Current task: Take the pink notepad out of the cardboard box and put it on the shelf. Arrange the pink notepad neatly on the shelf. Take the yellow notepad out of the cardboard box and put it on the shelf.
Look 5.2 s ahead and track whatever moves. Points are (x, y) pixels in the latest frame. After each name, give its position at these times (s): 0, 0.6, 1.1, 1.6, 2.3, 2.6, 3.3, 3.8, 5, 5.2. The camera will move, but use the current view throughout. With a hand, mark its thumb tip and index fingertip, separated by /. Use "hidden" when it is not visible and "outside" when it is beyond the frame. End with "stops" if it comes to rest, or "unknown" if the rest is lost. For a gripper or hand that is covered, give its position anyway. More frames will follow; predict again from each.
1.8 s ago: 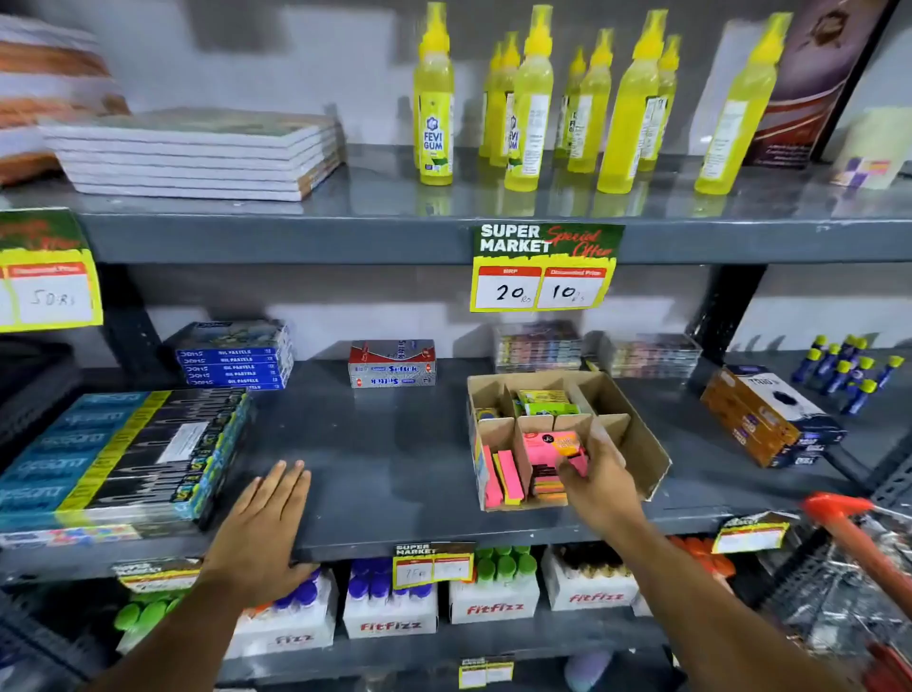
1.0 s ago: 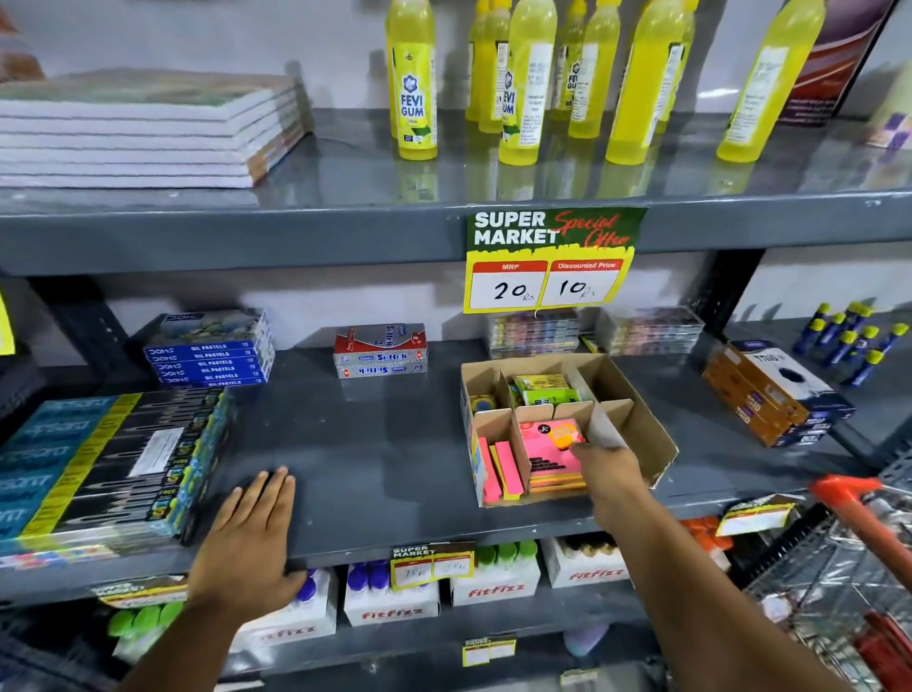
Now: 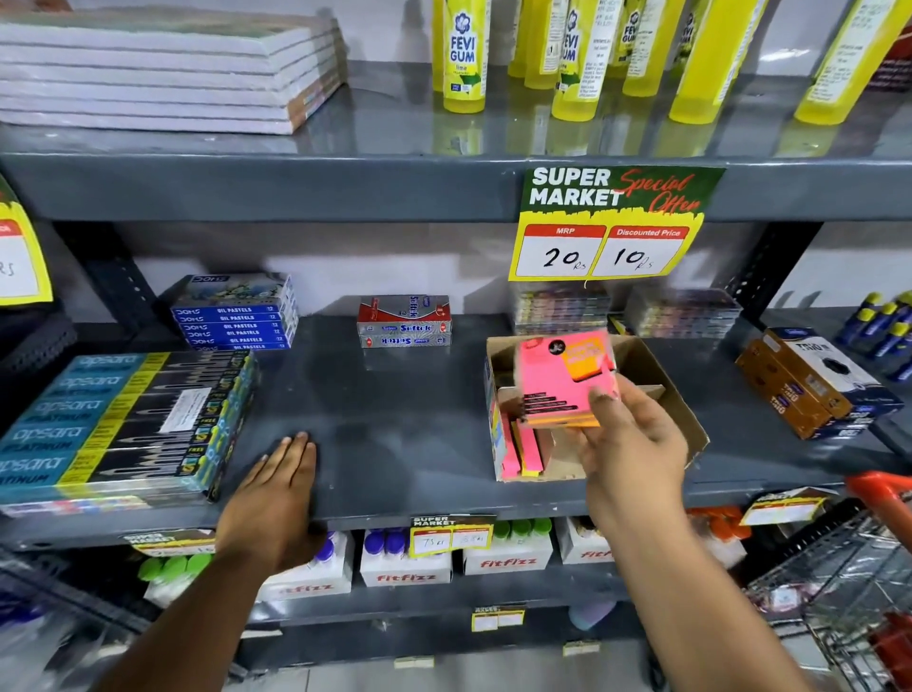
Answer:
pink notepad: (566, 374) (444, 447) (449, 453) (436, 451) (440, 455) (372, 436) (368, 465) stops
yellow notepad: hidden hidden hidden hidden hidden (445, 473) (445, 473) (426, 440) (364, 401) (364, 401)
left hand: (332, 523)/(306, 435) (324, 523)/(306, 440) (321, 521)/(305, 440) (324, 542)/(308, 449) (325, 535)/(308, 443) (327, 527)/(309, 440) (329, 523)/(309, 437) (324, 504)/(310, 435) (321, 513)/(305, 444) (323, 520)/(306, 448)
right hand: (590, 393)/(594, 376) (457, 460)/(462, 452) (462, 459)/(468, 460) (408, 445)/(409, 388) (448, 482)/(428, 400) (377, 468)/(367, 390) (396, 480)/(388, 403) (439, 475)/(412, 387) (438, 478)/(411, 406) (456, 499)/(430, 420)

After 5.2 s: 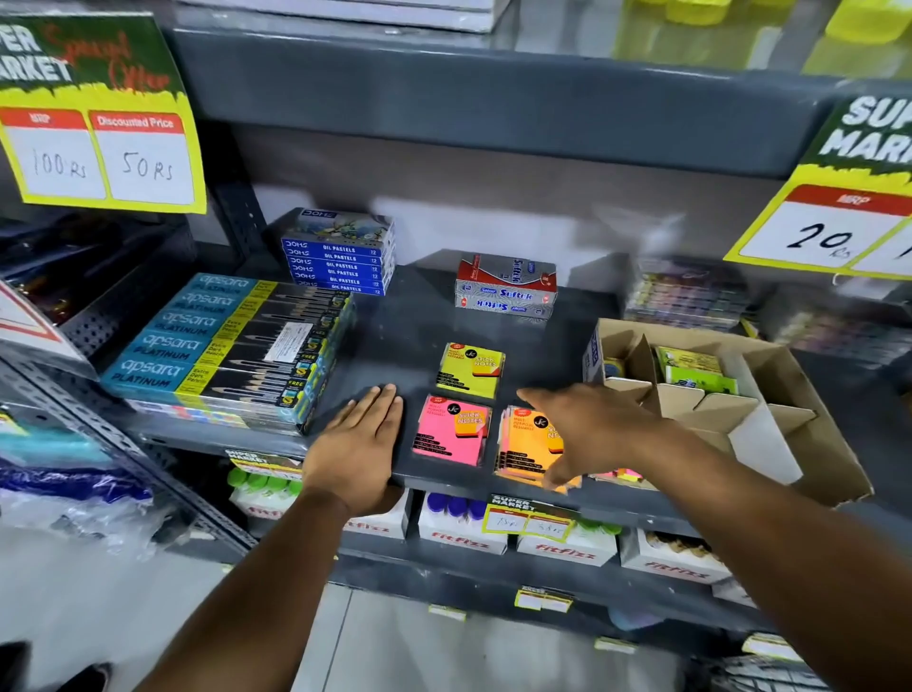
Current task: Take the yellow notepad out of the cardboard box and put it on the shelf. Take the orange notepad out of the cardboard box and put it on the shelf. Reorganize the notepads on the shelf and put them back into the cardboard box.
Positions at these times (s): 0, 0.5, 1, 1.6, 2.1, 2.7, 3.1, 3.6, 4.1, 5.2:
orange notepad: (533, 444) (540, 354) (533, 382) stops
pink notepad: hidden (535, 446) (535, 446) (530, 444) (449, 422) (445, 426) (444, 427) (444, 428) (451, 427) (451, 427)
yellow notepad: hidden hidden hidden hidden (526, 470) (526, 470) (526, 470) (526, 470) (526, 470) (464, 365)
right hand: (544, 487)/(525, 397) (542, 390)/(530, 306) (541, 405)/(538, 369) (536, 481)/(512, 380) (449, 445)/(442, 361) (444, 454)/(441, 381) (445, 453)/(440, 378) (446, 461)/(443, 386) (475, 459)/(477, 374) (476, 392)/(469, 324)

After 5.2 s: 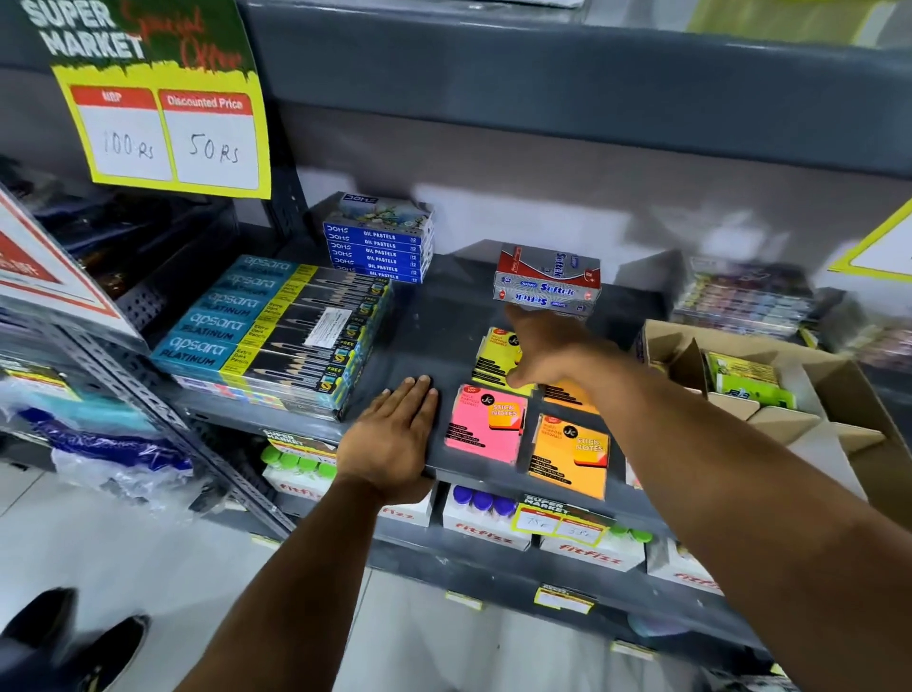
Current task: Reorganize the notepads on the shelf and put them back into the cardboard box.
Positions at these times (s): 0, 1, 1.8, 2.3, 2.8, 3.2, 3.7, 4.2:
yellow notepad: (504, 361) (500, 371) (500, 371) (500, 371) (500, 371) (500, 371) (500, 371) (482, 384)
orange notepad: (569, 455) (569, 455) (577, 375) (575, 383) (575, 379) (525, 332) (505, 359) (502, 361)
right hand: (511, 388)/(507, 318) (527, 413)/(519, 350) (586, 403)/(569, 329) (577, 418)/(566, 354) (575, 415)/(566, 356) (524, 365)/(517, 291) (504, 392)/(499, 333) (501, 396)/(503, 350)

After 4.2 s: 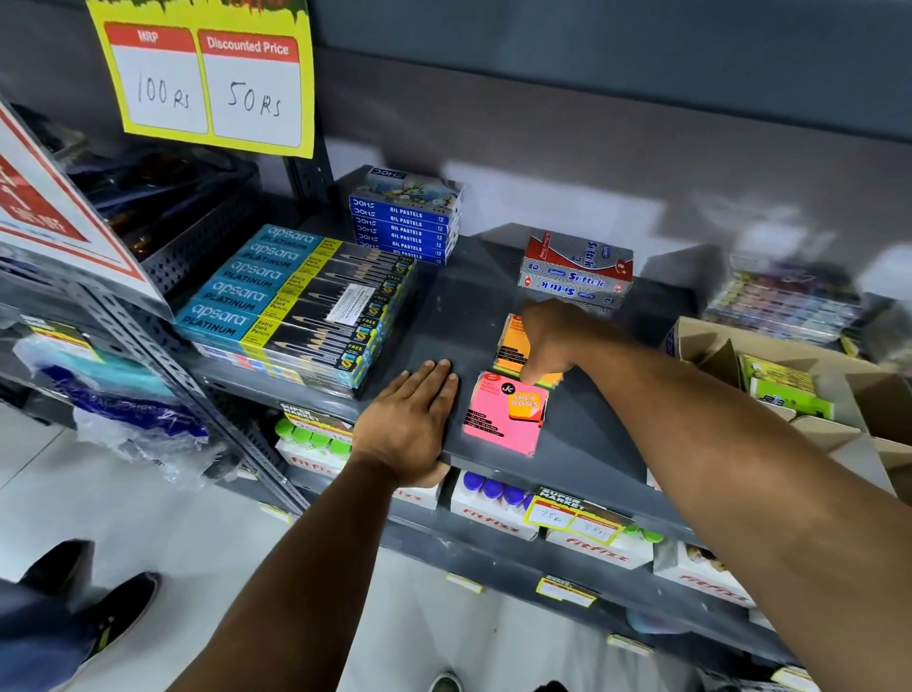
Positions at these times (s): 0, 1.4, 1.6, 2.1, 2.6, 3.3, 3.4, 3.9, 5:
pink notepad: (506, 412) (493, 435) (491, 434) (628, 405) (790, 492) (737, 503) stops
orange notepad: (524, 350) (498, 400) (497, 402) (653, 367) (819, 454) (759, 468) (759, 469) (764, 474) (767, 467)
left hand: (445, 435)/(446, 379) (447, 458)/(449, 375) (449, 457)/(449, 375) (448, 463)/(449, 371) (456, 470)/(457, 378) (505, 475)/(511, 390) (502, 475)/(511, 390) (507, 481)/(511, 390) (506, 483)/(515, 391)
right hand: (522, 386)/(526, 339) (505, 455)/(510, 385) (504, 455)/(508, 393) (666, 442)/(670, 368) (828, 534)/(831, 434) (775, 542)/(769, 452) (774, 542)/(768, 454) (779, 546)/(773, 448) (757, 524)/(807, 431)

